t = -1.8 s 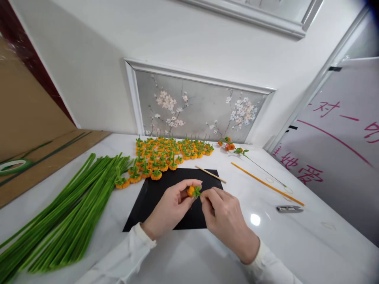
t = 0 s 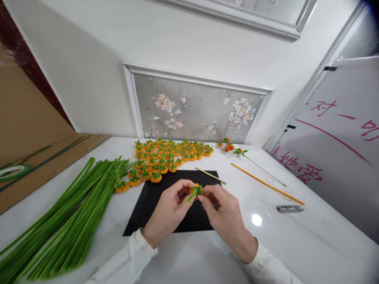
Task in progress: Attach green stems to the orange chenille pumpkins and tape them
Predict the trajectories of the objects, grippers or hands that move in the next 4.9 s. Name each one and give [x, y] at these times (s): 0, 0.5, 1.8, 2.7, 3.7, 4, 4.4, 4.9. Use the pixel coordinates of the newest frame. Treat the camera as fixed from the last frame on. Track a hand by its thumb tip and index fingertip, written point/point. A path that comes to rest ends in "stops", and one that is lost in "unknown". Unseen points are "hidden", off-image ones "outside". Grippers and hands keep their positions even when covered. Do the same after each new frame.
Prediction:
orange chenille pumpkin with green stem: [197, 191] [197, 199] [197, 196] [201, 195] [197, 193] [197, 193] [200, 191] [199, 195]
left hand: [198, 194]/[199, 189] [198, 198]/[202, 196] [197, 202]/[201, 187] [199, 200]/[200, 192] [195, 196]/[197, 202] [195, 196]/[196, 203] [200, 191]/[200, 188] [202, 198]/[203, 194]
right hand: [203, 196]/[201, 196] [205, 199]/[200, 203] [207, 195]/[205, 193] [206, 189]/[206, 187] [200, 195]/[203, 196] [199, 195]/[203, 196] [200, 194]/[205, 192] [208, 192]/[202, 194]

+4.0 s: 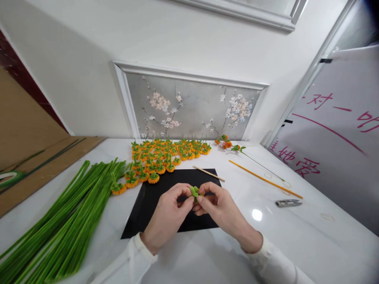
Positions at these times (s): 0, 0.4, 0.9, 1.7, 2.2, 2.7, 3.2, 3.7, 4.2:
orange chenille pumpkin with green stem: [194, 192] [196, 191] [196, 195] [198, 193] [197, 193] [194, 191] [193, 186] [197, 184] [189, 195]
left hand: [192, 196]/[193, 203] [196, 191]/[197, 188] [199, 198]/[200, 194] [200, 195]/[200, 185] [198, 193]/[200, 185] [196, 193]/[197, 187] [193, 189]/[191, 178] [193, 192]/[192, 176] [196, 196]/[200, 188]
right hand: [195, 196]/[200, 196] [197, 194]/[202, 192] [205, 192]/[199, 194] [214, 186]/[207, 184] [210, 186]/[202, 181] [197, 191]/[200, 194] [200, 187]/[200, 192] [195, 191]/[192, 197] [197, 193]/[187, 197]

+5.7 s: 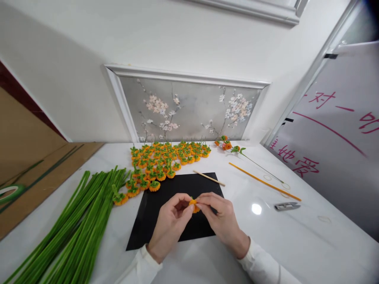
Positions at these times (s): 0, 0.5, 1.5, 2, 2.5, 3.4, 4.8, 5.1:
orange chenille pumpkin with green stem: [194, 206] [193, 200] [195, 202] [194, 204] [191, 197] [195, 201] stops
left hand: [194, 204]/[194, 202] [191, 200]/[192, 196] [194, 200]/[195, 199] [193, 201]/[196, 202] [186, 193]/[191, 189] [197, 208]/[196, 194] [199, 214]/[197, 201] [197, 212]/[194, 192]
right hand: [200, 203]/[194, 205] [205, 197]/[199, 191] [201, 200]/[194, 201] [201, 202]/[193, 202] [203, 200]/[199, 186] [200, 203]/[196, 198] [199, 211]/[196, 205] [199, 208]/[196, 202]

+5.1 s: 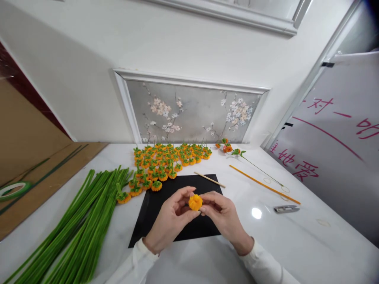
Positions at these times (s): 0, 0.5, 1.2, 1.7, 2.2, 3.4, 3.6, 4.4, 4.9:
orange chenille pumpkin with green stem: [195, 202] [194, 205] [198, 201] [199, 205] [200, 206] [193, 197] [194, 201] [181, 201] [167, 183]
left hand: [199, 210]/[197, 191] [200, 212]/[200, 202] [198, 209]/[198, 196] [198, 206]/[200, 203] [196, 205]/[199, 201] [193, 203]/[190, 185] [192, 202]/[193, 191] [179, 201]/[180, 192] [173, 195]/[180, 193]
right hand: [201, 207]/[198, 200] [200, 208]/[196, 204] [202, 202]/[201, 197] [202, 201]/[201, 203] [203, 200]/[200, 202] [201, 199]/[202, 210] [202, 199]/[201, 206] [194, 193]/[196, 199] [173, 177]/[175, 179]

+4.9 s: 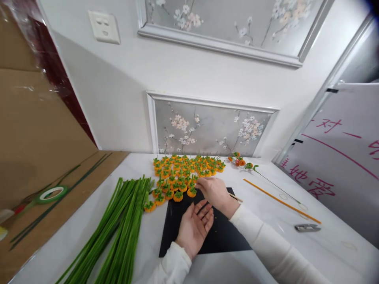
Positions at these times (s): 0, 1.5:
orange chenille pumpkin with green stem: [192, 191] [186, 201]
left hand: [197, 203]/[203, 201] [188, 205]/[189, 201]
right hand: [197, 185]/[198, 187] [189, 192]/[191, 194]

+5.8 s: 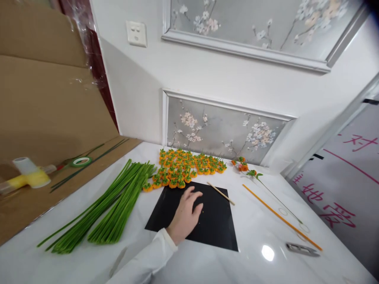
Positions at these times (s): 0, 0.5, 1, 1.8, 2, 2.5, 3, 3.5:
thin wooden stick: [221, 193] [221, 193] [221, 193] [214, 203] [191, 222] [271, 261] [248, 218] [246, 221]
left hand: [200, 203]/[204, 194] [193, 195]/[192, 186] [198, 188]/[197, 181] [189, 188]/[190, 183] [187, 185]/[188, 180] [189, 185]/[191, 179] [197, 191]/[198, 186] [198, 195]/[201, 194]

